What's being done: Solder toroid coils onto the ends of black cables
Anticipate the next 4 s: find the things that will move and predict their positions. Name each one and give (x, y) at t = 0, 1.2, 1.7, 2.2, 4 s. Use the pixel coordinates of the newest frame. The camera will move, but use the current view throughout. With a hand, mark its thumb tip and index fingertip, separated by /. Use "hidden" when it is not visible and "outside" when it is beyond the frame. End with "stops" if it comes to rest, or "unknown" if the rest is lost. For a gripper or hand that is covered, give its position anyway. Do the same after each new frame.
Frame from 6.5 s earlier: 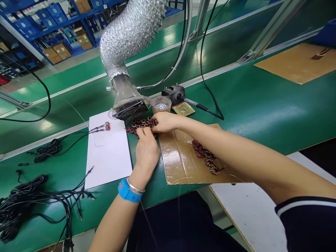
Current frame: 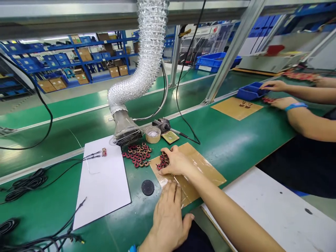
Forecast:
brown taped cardboard sheet: (188, 174) (193, 179) (196, 181) (206, 192) (212, 125)
bunch of red toroid coils: (163, 161) (146, 154) stops
left hand: (190, 215)/(180, 186) (190, 221)/(189, 193) (189, 217)/(190, 194) (192, 224)/(195, 205) (206, 245)/(199, 214)
right hand: (161, 174)/(162, 151) (155, 160)/(156, 140) (167, 160)/(166, 151) (212, 167)/(216, 161) (170, 131)/(173, 126)

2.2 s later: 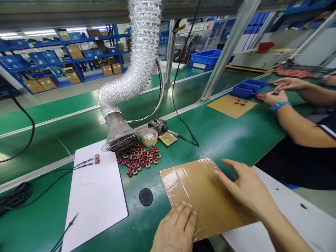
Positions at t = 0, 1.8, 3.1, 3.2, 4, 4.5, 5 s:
brown taped cardboard sheet: (206, 196) (207, 124) stops
soldering iron: (177, 135) (174, 135) (167, 173) (155, 192) (151, 191) (155, 188) (156, 193)
single toroid coil: hidden hidden (159, 173) (148, 196) (147, 199) stops
left hand: (195, 235)/(197, 213) outside/(201, 224) (143, 209)/(147, 201) (139, 207)/(139, 195) (145, 208)/(146, 194) (143, 209)/(143, 198) (147, 200)/(146, 209)
right hand: (212, 170)/(216, 163) (167, 133)/(170, 127) (157, 174)/(159, 171) (153, 194)/(152, 193) (152, 200)/(145, 195) (154, 199)/(147, 193) (153, 199)/(145, 196)

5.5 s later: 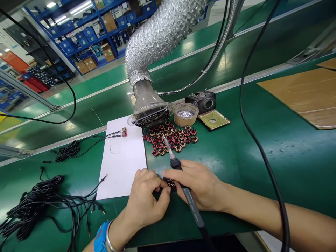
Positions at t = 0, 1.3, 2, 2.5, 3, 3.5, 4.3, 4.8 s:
soldering iron: (184, 185) (180, 194) (181, 178) (179, 178) (181, 178) (181, 178) (181, 179) (188, 182)
left hand: (165, 188)/(167, 193) (166, 189)/(166, 190) (161, 183)/(166, 180) (163, 183)/(168, 183) (172, 190)/(174, 187) (174, 191)/(174, 188) (168, 187)/(174, 187) (165, 185)/(167, 181)
right hand: (176, 184)/(165, 177) (174, 186)/(160, 181) (177, 184)/(168, 171) (178, 184)/(167, 174) (178, 186)/(166, 171) (180, 185)/(166, 170) (181, 185)/(166, 170) (181, 182)/(170, 174)

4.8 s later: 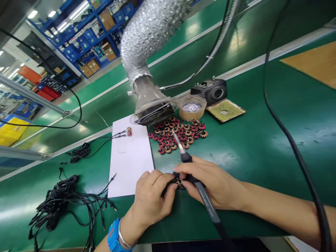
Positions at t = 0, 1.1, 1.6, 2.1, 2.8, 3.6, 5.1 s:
soldering iron: (197, 182) hidden hidden (202, 176) (205, 176) (185, 171) (186, 172)
bundled black cable: hidden (55, 214) (48, 211) (78, 215) (84, 210) (74, 212) (78, 207)
thin solder wire: hidden (82, 135) (52, 145) (71, 133) (99, 115) (108, 126) (112, 135)
left hand: (172, 184)/(175, 180) (74, 183)/(79, 176) (37, 205)/(47, 199) (116, 202)/(120, 201) (160, 177)/(157, 177) (163, 172)/(165, 185) (165, 176)/(164, 183)

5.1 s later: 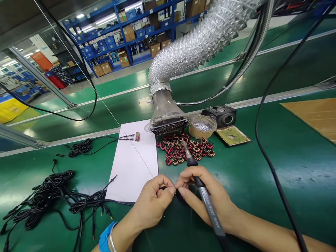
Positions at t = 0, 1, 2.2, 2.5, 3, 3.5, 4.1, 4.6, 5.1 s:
soldering iron: (200, 185) (198, 198) (252, 213) (265, 221) (259, 219) (257, 226) (260, 244) (260, 242) (205, 211)
bundled black cable: (88, 202) (90, 201) (92, 201) (94, 204) (96, 205) (98, 203) stops
thin solder wire: (126, 135) (121, 142) (126, 137) (126, 135) (127, 137) (128, 136) (128, 139) (128, 139) (128, 143)
left hand: (176, 186)/(171, 194) (180, 205)/(179, 209) (174, 192)/(176, 198) (174, 191)/(175, 198) (175, 191)/(176, 197) (176, 191)/(177, 198) (176, 192)/(177, 198) (175, 192)/(176, 199) (179, 192)/(176, 205)
right hand: (184, 189)/(183, 179) (183, 197)/(178, 196) (219, 200)/(213, 182) (236, 210)/(225, 198) (226, 206)/(221, 201) (225, 213)/(217, 205) (229, 229)/(216, 217) (231, 228)/(219, 216) (193, 199)/(180, 194)

